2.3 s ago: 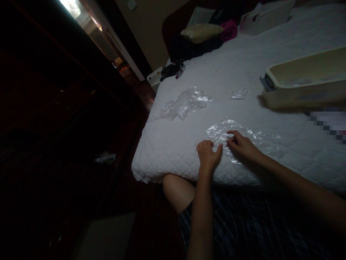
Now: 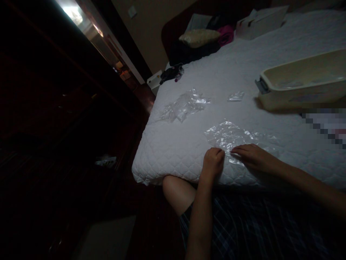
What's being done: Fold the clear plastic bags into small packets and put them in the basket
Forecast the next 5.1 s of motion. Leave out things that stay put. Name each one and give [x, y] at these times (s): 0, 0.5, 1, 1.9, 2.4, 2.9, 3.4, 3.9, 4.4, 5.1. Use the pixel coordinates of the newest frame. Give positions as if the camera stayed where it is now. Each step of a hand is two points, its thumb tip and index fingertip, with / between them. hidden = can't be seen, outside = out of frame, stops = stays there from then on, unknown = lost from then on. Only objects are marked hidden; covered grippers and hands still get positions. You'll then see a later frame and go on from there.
left hand: [224, 155]/[225, 154] [227, 157]/[226, 154] [226, 153]/[225, 153] [226, 152]/[224, 145] [227, 152]/[224, 144] [227, 154]/[226, 153] [226, 154]/[225, 154] [219, 154]/[220, 150] [225, 155]/[226, 151] [224, 154]/[226, 150]
right hand: [240, 158]/[230, 154] [239, 159]/[231, 155] [235, 151]/[230, 150] [231, 141]/[236, 138] [231, 139]/[230, 138] [228, 137]/[229, 134] [229, 135]/[232, 134] [244, 150]/[242, 148] [236, 165]/[231, 160] [235, 166]/[228, 163]

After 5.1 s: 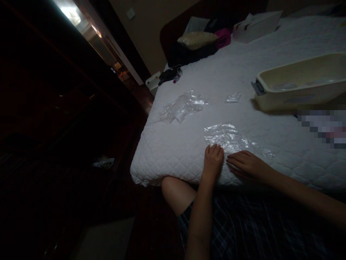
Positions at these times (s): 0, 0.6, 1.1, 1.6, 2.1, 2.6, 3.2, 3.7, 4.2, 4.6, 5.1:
left hand: [222, 154]/[224, 150] [222, 155]/[223, 148] [223, 156]/[223, 147] [223, 153]/[221, 146] [223, 154]/[223, 145] [230, 159]/[230, 152] [234, 160]/[232, 152] stops
right hand: [233, 166]/[226, 163] [234, 165]/[226, 164] [235, 156]/[229, 154] [235, 137]/[236, 132] [236, 143]/[235, 139] [245, 152]/[240, 148] [257, 161]/[245, 159] [239, 150]/[232, 147] [237, 141]/[230, 137] [254, 159]/[243, 155] [245, 154]/[235, 150]

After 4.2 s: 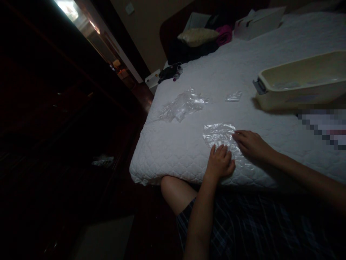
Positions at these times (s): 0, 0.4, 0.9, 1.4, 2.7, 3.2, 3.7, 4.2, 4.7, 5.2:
right hand: [237, 141]/[230, 137] [254, 159]/[243, 155] [245, 154]/[235, 150] [233, 145]/[225, 140] [252, 161]/[239, 161] [240, 156]/[235, 152] [238, 151]/[232, 146] [239, 154]/[230, 151] [240, 154]/[231, 150] [258, 151]/[249, 146]

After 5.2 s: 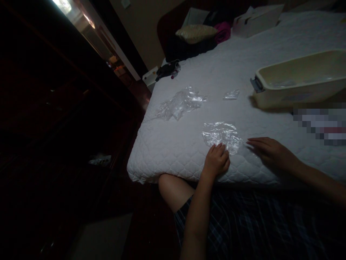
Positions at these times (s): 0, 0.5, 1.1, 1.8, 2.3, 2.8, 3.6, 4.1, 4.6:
left hand: [229, 159]/[229, 153] [229, 159]/[230, 151] [229, 159]/[230, 153] [229, 159]/[229, 152] [228, 159]/[228, 154] [228, 157]/[229, 147] [223, 155]/[225, 150] [199, 137]/[201, 135] [204, 134]/[204, 134]
right hand: [255, 149]/[246, 144] [257, 151]/[243, 147] [253, 151]/[244, 148] [238, 148]/[234, 146] [237, 149]/[229, 148] [229, 151]/[224, 147] [235, 144]/[228, 139] [237, 129]/[236, 129] [234, 129]/[233, 128]

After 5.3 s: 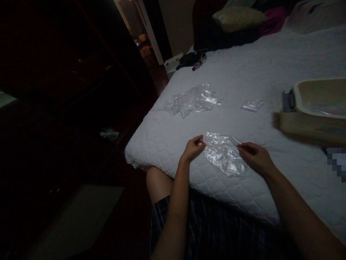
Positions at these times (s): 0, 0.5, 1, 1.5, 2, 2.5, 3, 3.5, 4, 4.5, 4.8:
left hand: [206, 144]/[204, 136] [205, 145]/[206, 143] [205, 142]/[206, 141] [204, 143]/[206, 142] [205, 143]/[206, 140] [204, 140]/[206, 139] [212, 159]/[213, 151] [212, 158]/[213, 151] [210, 159]/[212, 151] [199, 150]/[201, 152] [202, 147]/[201, 153]
right hand: [238, 150]/[238, 147] [240, 149]/[240, 148] [242, 149]/[239, 146] [241, 145]/[240, 144] [239, 147]/[239, 145] [240, 147]/[239, 146] [241, 154]/[236, 142] [234, 163]/[229, 149] [237, 161]/[233, 149] [251, 152]/[251, 152] [245, 151]/[247, 157]

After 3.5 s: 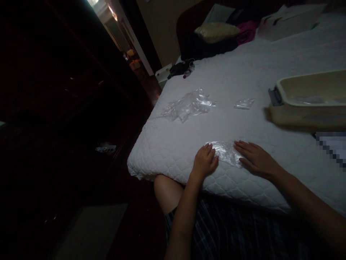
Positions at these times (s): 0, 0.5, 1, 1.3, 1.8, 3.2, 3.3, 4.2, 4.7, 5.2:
clear plastic bag: [227, 152] [228, 153] [228, 152] [228, 152] [228, 153] [231, 157] stops
left hand: [218, 157]/[217, 150] [216, 158]/[216, 150] [204, 151]/[206, 152] [206, 148]/[206, 153] [213, 148]/[209, 151] [210, 157]/[211, 156] [209, 157]/[212, 156] [207, 157]/[213, 155] [222, 169]/[226, 160] [224, 169]/[224, 158]
right hand: [239, 159]/[232, 146] [242, 156]/[235, 145] [253, 145]/[252, 146] [247, 146]/[249, 151] [243, 151]/[245, 151] [249, 150]/[246, 148] [254, 146]/[251, 146] [232, 179]/[226, 162] [231, 178]/[227, 163] [238, 167]/[232, 156]

